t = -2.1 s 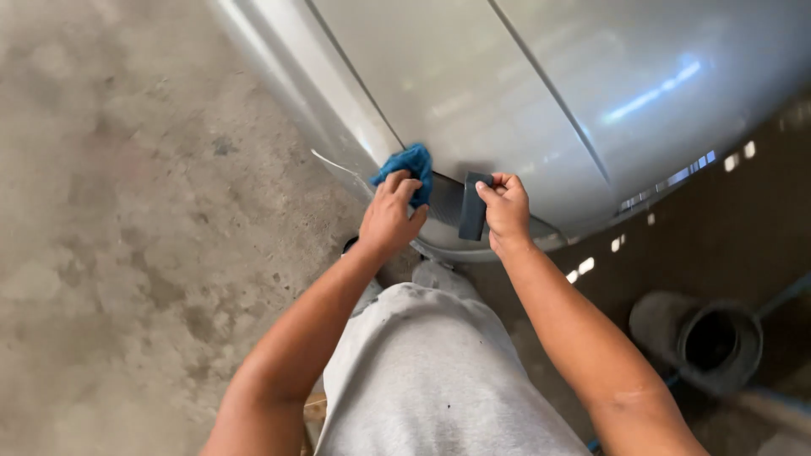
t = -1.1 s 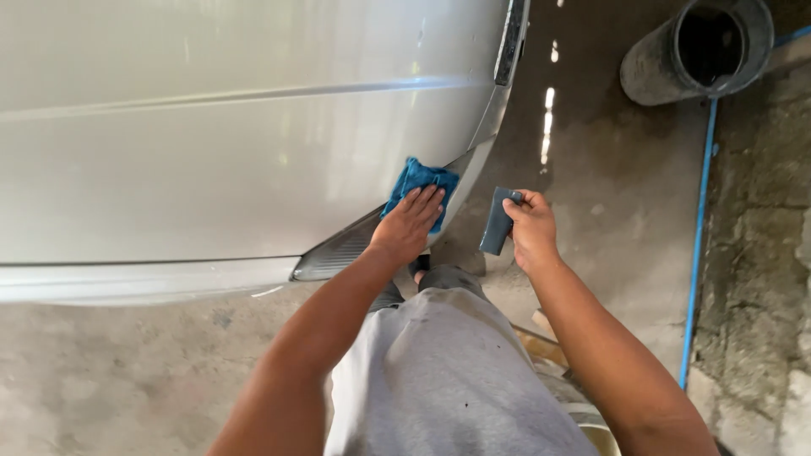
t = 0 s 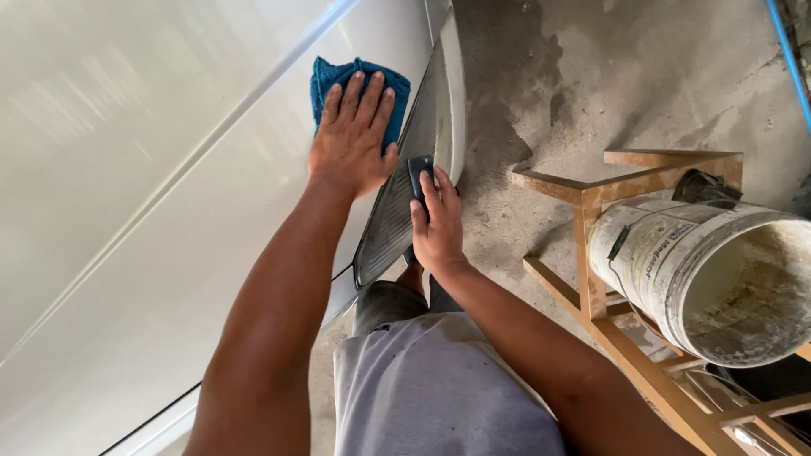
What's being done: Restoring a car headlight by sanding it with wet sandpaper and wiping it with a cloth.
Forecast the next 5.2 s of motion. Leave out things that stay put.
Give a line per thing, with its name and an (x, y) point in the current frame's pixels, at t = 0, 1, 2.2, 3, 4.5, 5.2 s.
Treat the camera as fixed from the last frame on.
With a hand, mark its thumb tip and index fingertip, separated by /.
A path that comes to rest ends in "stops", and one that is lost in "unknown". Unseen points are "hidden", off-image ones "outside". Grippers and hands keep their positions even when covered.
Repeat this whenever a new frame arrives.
blue cloth: (360, 99) (380, 80) stops
dark gray folded sandpaper: (422, 180) (435, 81) (440, 71) (437, 89) (442, 111) (439, 82)
left hand: (394, 146)/(387, 88) (408, 131)/(407, 76) stops
right hand: (413, 203)/(422, 173) (438, 93)/(440, 72) (442, 85)/(442, 59) (434, 121)/(432, 85) (443, 133)/(441, 99) (443, 104)/(440, 73)

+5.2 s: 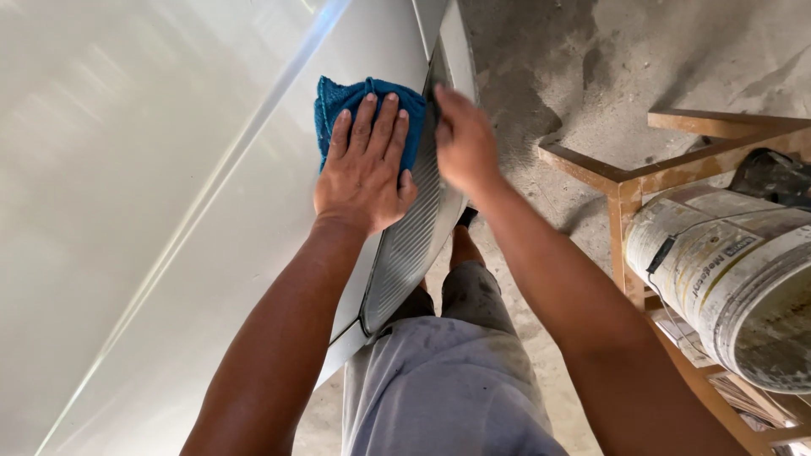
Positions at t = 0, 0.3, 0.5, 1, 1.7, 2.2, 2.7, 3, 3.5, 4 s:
dark gray folded sandpaper: (438, 99) (437, 89) (436, 85) (440, 168) (460, 134) (462, 172) (464, 195) (453, 141) (447, 113) (441, 86)
right hand: (445, 125)/(439, 89) (447, 113)/(437, 75) (444, 102)/(439, 67) (447, 198)/(438, 162) (461, 144)/(458, 116) (460, 187)/(463, 160) (462, 205)/(462, 181) (455, 162)/(456, 129) (456, 132)/(450, 100) (451, 113)/(442, 78)

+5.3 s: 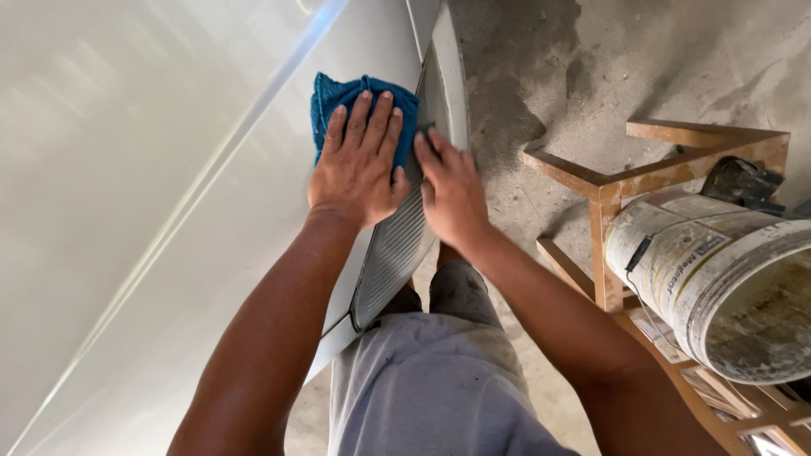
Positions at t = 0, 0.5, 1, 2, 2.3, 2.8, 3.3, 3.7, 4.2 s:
blue cloth: (364, 117) (364, 117) (365, 116) (365, 116) (389, 127) (415, 32) (439, 189) (362, 210) (354, 155)
dark gray folded sandpaper: (427, 138) (426, 131) (431, 103) (433, 90) (478, 206) (522, 232) (520, 243) (451, 202) (424, 193)
left hand: (398, 170)/(392, 108) (399, 172)/(392, 108) (399, 170)/(394, 107) (399, 170)/(394, 107) (427, 181)/(422, 123) (452, 99)/(446, 57) (427, 245)/(442, 218) (398, 243)/(383, 191) (395, 185)/(375, 127)
right hand: (427, 181)/(420, 137) (423, 156)/(422, 119) (435, 127)/(430, 89) (440, 109)/(436, 74) (483, 221)/(472, 193) (530, 246)/(520, 220) (524, 257)/(516, 227) (453, 218)/(448, 187) (421, 217)/(415, 186)

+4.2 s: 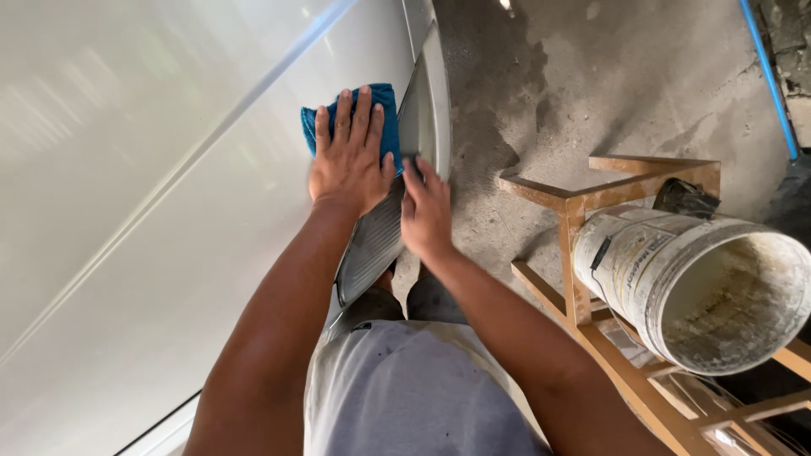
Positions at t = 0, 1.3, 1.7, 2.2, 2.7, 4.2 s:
dark gray folded sandpaper: (413, 171) (415, 102) (417, 114) (415, 117) (417, 135) (417, 114)
right hand: (409, 195)/(405, 163) (420, 123)/(414, 89) (415, 140)/(411, 106) (416, 145)/(412, 108) (419, 160)/(412, 125) (421, 140)/(412, 107)

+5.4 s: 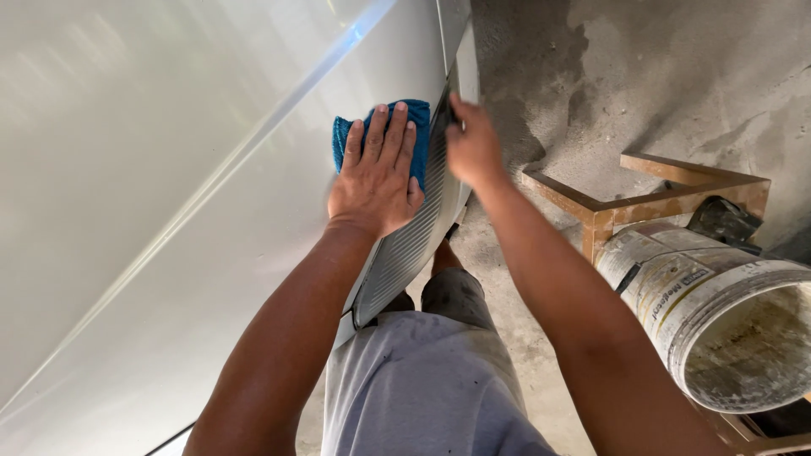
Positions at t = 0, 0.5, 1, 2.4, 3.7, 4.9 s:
blue cloth: (384, 138) (384, 139) (385, 138) (456, 186) (364, 149) (364, 129)
dark gray folded sandpaper: (452, 109) (449, 125) (453, 190) (523, 248) (447, 208) (450, 180)
left hand: (412, 181)/(406, 122) (412, 181)/(406, 122) (417, 181)/(411, 120) (445, 242)/(458, 209) (402, 191)/(391, 129) (404, 171)/(386, 106)
right hand: (453, 126)/(453, 92) (452, 153)/(448, 117) (459, 207)/(451, 177) (528, 260)/(522, 232) (439, 232)/(443, 201) (448, 210)/(446, 174)

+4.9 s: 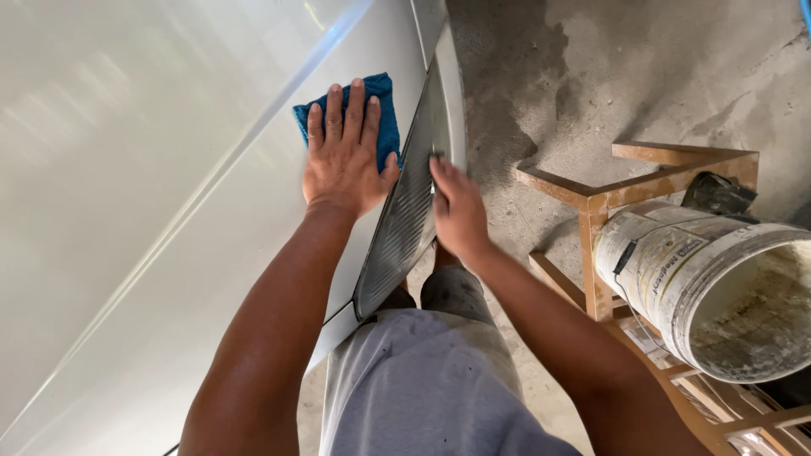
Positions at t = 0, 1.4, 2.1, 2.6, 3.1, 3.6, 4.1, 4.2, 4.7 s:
dark gray folded sandpaper: (437, 166) (430, 132) (437, 101) (433, 112) (434, 138) (423, 183) (415, 191) (421, 169) (423, 156)
right hand: (438, 196)/(433, 160) (431, 157)/(426, 120) (438, 117)/(433, 84) (435, 130)/(430, 95) (431, 163)/(425, 126) (424, 217)/(409, 176) (419, 224)/(400, 187) (420, 204)/(409, 162) (420, 192)/(414, 146)

